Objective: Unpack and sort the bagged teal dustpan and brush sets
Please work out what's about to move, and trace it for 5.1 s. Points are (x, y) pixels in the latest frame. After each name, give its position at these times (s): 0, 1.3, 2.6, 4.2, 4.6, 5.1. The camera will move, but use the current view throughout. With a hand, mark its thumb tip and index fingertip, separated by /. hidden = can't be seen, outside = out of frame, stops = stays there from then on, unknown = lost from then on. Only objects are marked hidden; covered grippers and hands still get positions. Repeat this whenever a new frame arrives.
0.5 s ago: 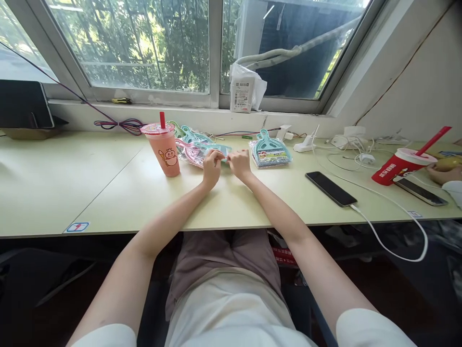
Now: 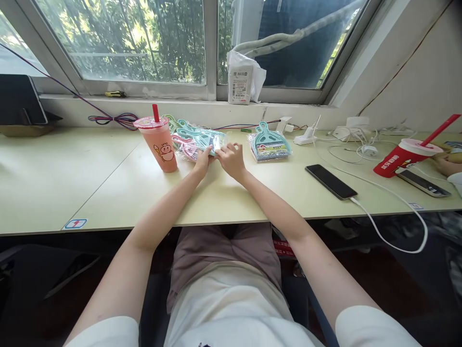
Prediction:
teal dustpan: (204, 141) (214, 130) (242, 130) hidden (229, 141) (229, 145)
teal brush with grey bristles: (206, 141) (214, 130) (242, 130) hidden (229, 142) (229, 147)
yellow-green label card: hidden (226, 145) (250, 138) (241, 162) (243, 167) (243, 167)
clear plastic bag: (206, 141) (217, 127) (208, 119) (197, 135) stops
left hand: (215, 143)/(209, 145) (207, 139)/(209, 135) (205, 136)/(209, 138) unknown
right hand: (216, 154)/(215, 154) (226, 146)/(229, 147) (242, 141)/(252, 143) (239, 148)/(240, 146) (224, 136)/(226, 138) (226, 137)/(233, 144)

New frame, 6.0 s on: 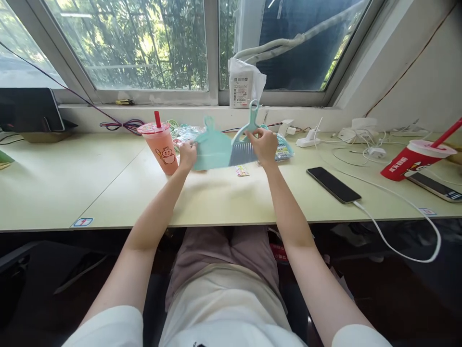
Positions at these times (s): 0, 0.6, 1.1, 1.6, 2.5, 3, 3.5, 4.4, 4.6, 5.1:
teal dustpan: (212, 149) (213, 166) (213, 165) (213, 157) (231, 165) (230, 165) (220, 139) (210, 141) (209, 141) (215, 144)
teal brush with grey bristles: (248, 140) (242, 172) (242, 172) (234, 158) (231, 165) (230, 165) (220, 139) (211, 141) (210, 141) (215, 143)
yellow-green label card: (242, 171) (242, 171) (242, 171) (242, 171) (242, 171) (242, 171) (242, 171) (235, 165) (240, 148) (224, 148)
left hand: (194, 143)/(198, 147) (202, 154)/(201, 155) (203, 156)/(203, 159) (205, 147)/(207, 145) (226, 154)/(225, 153) (227, 153)/(225, 153) (210, 139)/(209, 139) (208, 142)/(203, 136) (208, 143)/(203, 138) (212, 147)/(206, 141)
right hand: (245, 133)/(248, 139) (238, 166)/(245, 162) (239, 166)/(245, 164) (230, 151)/(234, 155) (227, 143)/(227, 150) (224, 143)/(228, 147) (238, 152)/(237, 150) (235, 168)/(236, 161) (238, 149)/(239, 151) (228, 147)/(231, 151)

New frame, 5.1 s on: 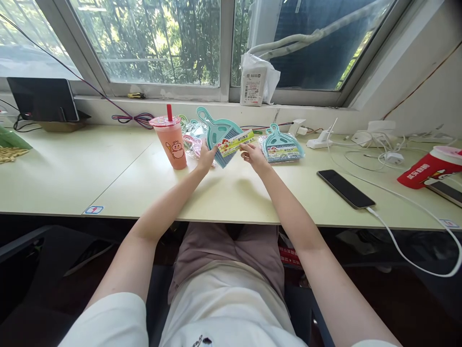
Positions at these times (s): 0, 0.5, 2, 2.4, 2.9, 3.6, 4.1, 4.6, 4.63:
teal dustpan: (223, 139) (226, 139) (244, 136) (244, 139) stops
teal brush with grey bristles: (223, 138) (226, 139) (244, 135) (244, 138) stops
yellow-green label card: (236, 143) (236, 147) (254, 141) (254, 142) (252, 144) (254, 144) stops
clear plastic bag: hidden hidden (207, 140) (208, 142) (208, 143) (211, 149) stops
left hand: (221, 142)/(215, 136) (228, 148)/(218, 138) (211, 153)/(214, 146) (208, 153)/(211, 156) (208, 153)/(212, 156) (230, 160)/(234, 156) (232, 166)/(237, 163) (208, 158)/(216, 160) (208, 158)/(216, 160)
right hand: (237, 142)/(240, 147) (235, 147)/(240, 154) (252, 145)/(254, 145) (253, 148)/(254, 148) (253, 148)/(254, 148) (254, 148)/(256, 148) stops

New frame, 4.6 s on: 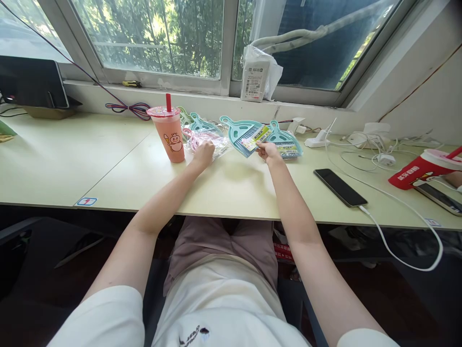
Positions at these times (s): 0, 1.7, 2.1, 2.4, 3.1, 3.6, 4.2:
teal dustpan: (245, 135) (229, 131) (239, 128) (234, 132) (232, 132) (237, 139) (239, 142)
teal brush with grey bristles: (244, 134) (228, 130) (238, 126) (234, 130) (232, 131) (237, 138) (239, 141)
yellow-green label card: (256, 138) (242, 137) (249, 136) (242, 138) (240, 141) (243, 149) (244, 151)
clear plastic bag: (209, 143) hidden (232, 114) (230, 122) (232, 123) (237, 130) (239, 133)
right hand: (256, 143)/(257, 142) (240, 140)/(242, 139) (243, 138)/(247, 139) (238, 140)/(243, 140) (247, 134)/(248, 135) (254, 137)/(254, 139) (252, 139)/(256, 141)

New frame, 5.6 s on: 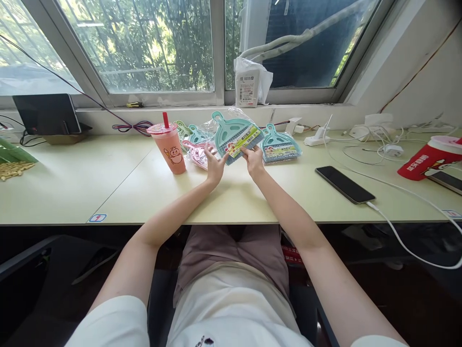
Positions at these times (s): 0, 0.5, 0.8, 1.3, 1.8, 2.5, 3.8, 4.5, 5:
yellow-green label card: (243, 142) (239, 142) (241, 144) (242, 143) (243, 143) (241, 143) (234, 147) stops
clear plastic bag: (232, 130) (230, 133) (231, 135) (232, 134) (236, 136) (235, 137) (229, 139) stops
left hand: (229, 149)/(214, 140) (225, 151)/(228, 150) (228, 154)/(230, 157) (229, 154)/(229, 155) (229, 149)/(221, 138) (228, 146)/(229, 147) (228, 151)/(221, 145) stops
right hand: (240, 147)/(245, 141) (235, 149)/(241, 144) (236, 149)/(242, 145) (236, 150)/(242, 145) (240, 148)/(246, 141) (238, 148)/(244, 139) (232, 152)/(238, 145) stops

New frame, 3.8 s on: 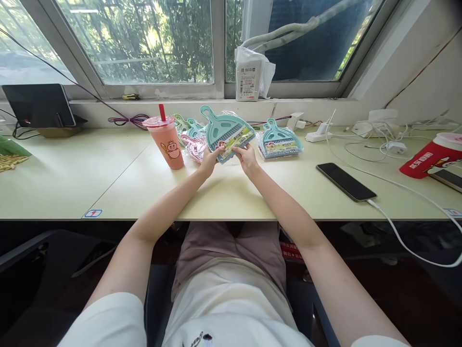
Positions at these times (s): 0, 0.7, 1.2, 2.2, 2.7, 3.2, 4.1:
right hand: (232, 148)/(237, 140) (230, 147)/(238, 138) (231, 149)/(239, 140) (234, 147)/(238, 140) (239, 143)/(241, 141) (238, 143)/(241, 141) (237, 140)/(239, 140)

